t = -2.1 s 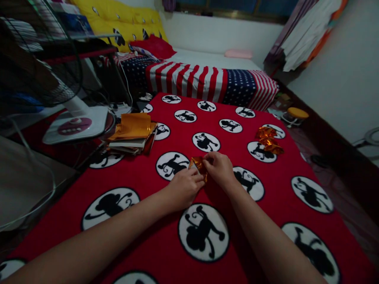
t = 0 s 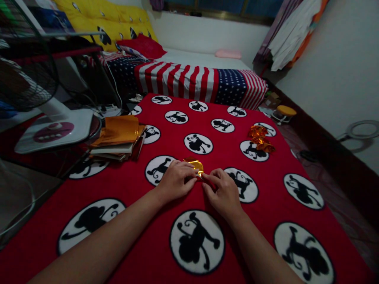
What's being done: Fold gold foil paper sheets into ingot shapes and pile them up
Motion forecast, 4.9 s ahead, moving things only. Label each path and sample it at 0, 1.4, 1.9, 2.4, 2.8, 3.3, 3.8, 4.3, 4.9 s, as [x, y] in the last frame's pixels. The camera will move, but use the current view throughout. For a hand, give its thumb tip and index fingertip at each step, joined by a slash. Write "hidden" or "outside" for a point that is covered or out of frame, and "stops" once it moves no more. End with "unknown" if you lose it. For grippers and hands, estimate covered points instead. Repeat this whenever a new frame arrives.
right hand: [205, 183]/[201, 176] [204, 178]/[203, 180] [203, 179]/[203, 180] [203, 178]/[203, 180] [203, 179]/[203, 178] [204, 179]/[202, 179] [200, 176]/[204, 179] [207, 180]/[203, 178] [206, 181]/[203, 179]

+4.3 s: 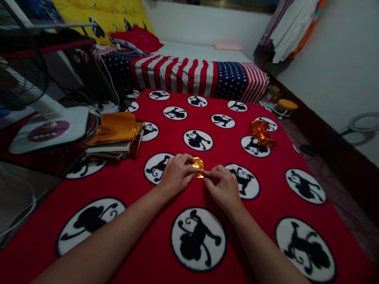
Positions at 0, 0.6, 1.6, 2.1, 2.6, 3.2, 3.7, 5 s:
left hand: [197, 173]/[203, 170] [197, 172]/[202, 170] [197, 173]/[202, 170] [197, 173]/[202, 171] [172, 161]/[184, 159] [183, 167]/[190, 168] [188, 162]/[190, 151] [185, 175]/[191, 172]
right hand: [208, 177]/[203, 175] [207, 178]/[203, 176] [207, 186]/[199, 174] [202, 189]/[197, 178] [199, 185]/[197, 182] [199, 185]/[198, 183] [199, 180]/[199, 183] [204, 177]/[200, 176]

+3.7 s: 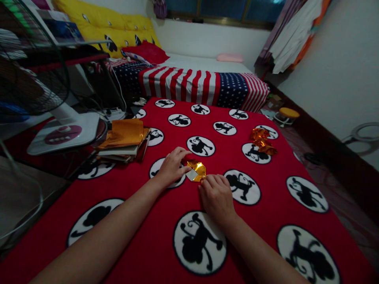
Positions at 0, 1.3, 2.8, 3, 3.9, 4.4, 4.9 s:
left hand: [191, 167]/[193, 156] [188, 179]/[194, 177] [193, 172]/[192, 175] [192, 173]/[192, 176] [193, 168]/[189, 172] stops
right hand: [201, 185]/[201, 188] [206, 181]/[203, 180] [208, 177]/[206, 174] [207, 178]/[205, 177] [206, 174]/[208, 175] stops

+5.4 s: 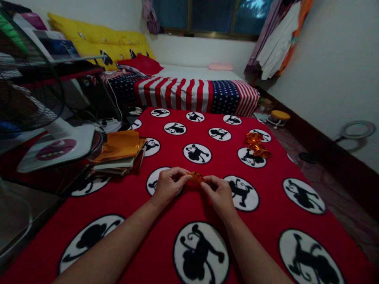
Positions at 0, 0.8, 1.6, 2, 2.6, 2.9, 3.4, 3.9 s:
folded gold foil sheet: [196, 178] [195, 186] [196, 186] [195, 187] [196, 188] [195, 185] [197, 188] [195, 185]
left hand: [191, 176]/[188, 177] [194, 179]/[191, 183] [193, 180]/[192, 181] [193, 180]/[188, 180] [194, 181]/[191, 176] [191, 176]/[194, 180] [191, 178]/[186, 194] [193, 184]/[191, 185]

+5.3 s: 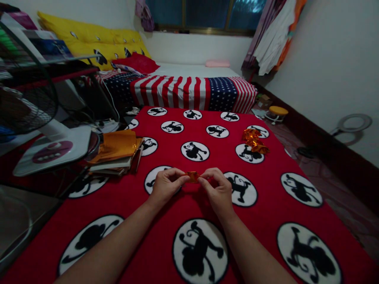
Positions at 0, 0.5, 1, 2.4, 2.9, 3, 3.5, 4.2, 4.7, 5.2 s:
folded gold foil sheet: [193, 177] [193, 177] [194, 179] [194, 188] [194, 186] [194, 187] [193, 186] [190, 189] stops
left hand: [189, 177]/[187, 178] [190, 178]/[187, 179] [191, 180]/[189, 181] [191, 183]/[186, 187] [189, 181]/[187, 186] [188, 181]/[188, 186] [188, 179]/[186, 186] [188, 183]/[183, 188] [188, 184]/[181, 186] [189, 186]/[199, 185]
right hand: [201, 177]/[202, 180] [200, 178]/[201, 182] [200, 179]/[202, 182] [200, 185]/[203, 184] [198, 184]/[198, 181] [198, 185]/[198, 182] [198, 184]/[198, 183] [200, 185]/[196, 185] [198, 185]/[200, 187] [197, 187]/[201, 188]

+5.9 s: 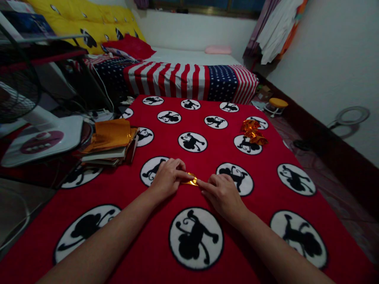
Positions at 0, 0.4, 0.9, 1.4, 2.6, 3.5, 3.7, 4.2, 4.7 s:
folded gold foil sheet: [191, 180] [193, 181] [190, 179] [193, 165] [193, 167] [194, 169] [193, 169] [193, 171] [195, 175]
left hand: [184, 176]/[194, 178] [185, 176]/[195, 178] [185, 174]/[188, 164] [186, 161]/[188, 164] [190, 164]/[192, 164] [191, 165]/[192, 165] [190, 164]/[192, 167] [189, 164]/[190, 168] [190, 166]/[191, 172]
right hand: [203, 189]/[196, 182] [207, 193]/[208, 197] [197, 184]/[202, 183] [192, 171]/[198, 168] [196, 164]/[197, 166] [196, 164]/[195, 167] [197, 164]/[195, 168] [195, 166]/[193, 168] [194, 166]/[193, 171]

